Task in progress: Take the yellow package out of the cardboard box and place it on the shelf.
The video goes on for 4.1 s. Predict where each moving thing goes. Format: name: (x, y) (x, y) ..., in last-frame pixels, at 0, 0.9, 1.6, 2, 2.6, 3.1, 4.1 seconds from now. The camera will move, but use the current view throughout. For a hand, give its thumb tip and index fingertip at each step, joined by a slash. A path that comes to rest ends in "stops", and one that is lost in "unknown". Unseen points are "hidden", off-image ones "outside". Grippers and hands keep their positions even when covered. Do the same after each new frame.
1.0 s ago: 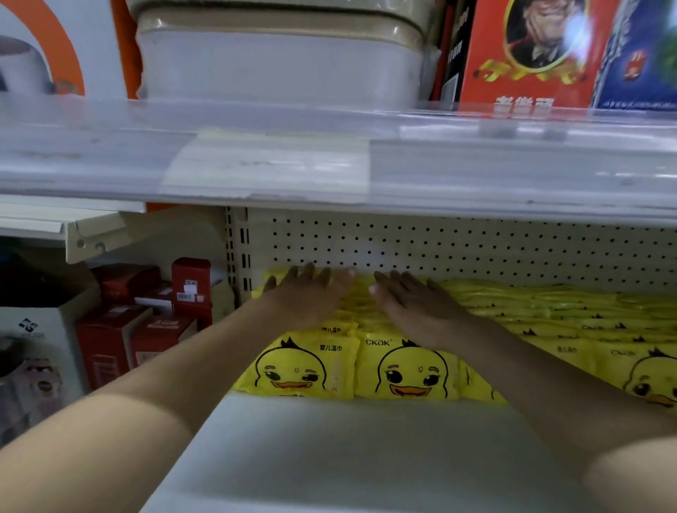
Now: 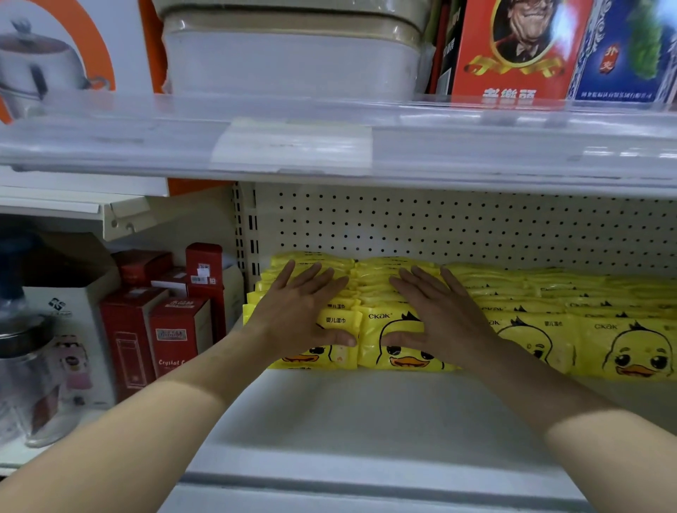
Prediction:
left hand: (354, 341)/(347, 273) (352, 329)/(348, 290) (429, 358)/(410, 285) (506, 363)/(476, 286) (582, 365)/(530, 289) (579, 384)/(570, 301) outside
right hand: (385, 341)/(391, 274) (383, 332)/(379, 297) (497, 348)/(504, 283) (543, 332)/(549, 280) (623, 345)/(645, 289) (652, 364)/(662, 292) outside

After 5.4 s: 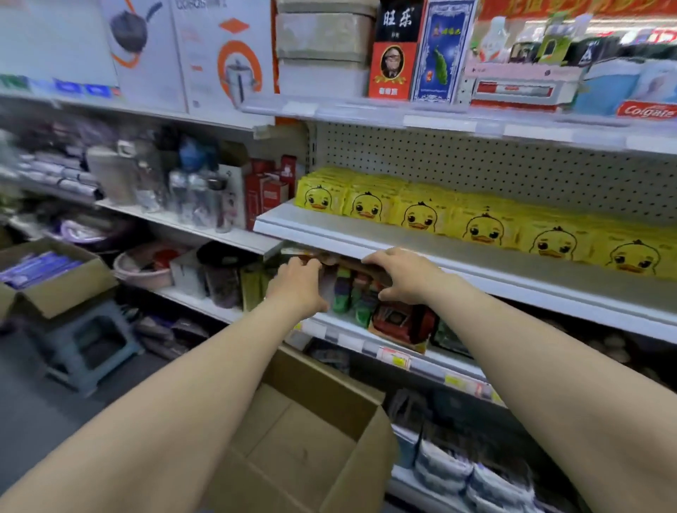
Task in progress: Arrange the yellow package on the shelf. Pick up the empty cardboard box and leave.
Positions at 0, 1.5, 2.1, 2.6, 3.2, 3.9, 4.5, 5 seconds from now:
empty brown cardboard box: (298, 444) (289, 421) (289, 418) (340, 465) outside outside outside outside
left hand: (329, 307)/(317, 269) (254, 438)/(218, 463) (250, 434)/(244, 451) (282, 460)/(276, 485) outside outside outside outside
right hand: (378, 296)/(363, 257) (314, 386)/(315, 364) (311, 375)/(311, 372) (365, 407)/(366, 408) outside outside unknown

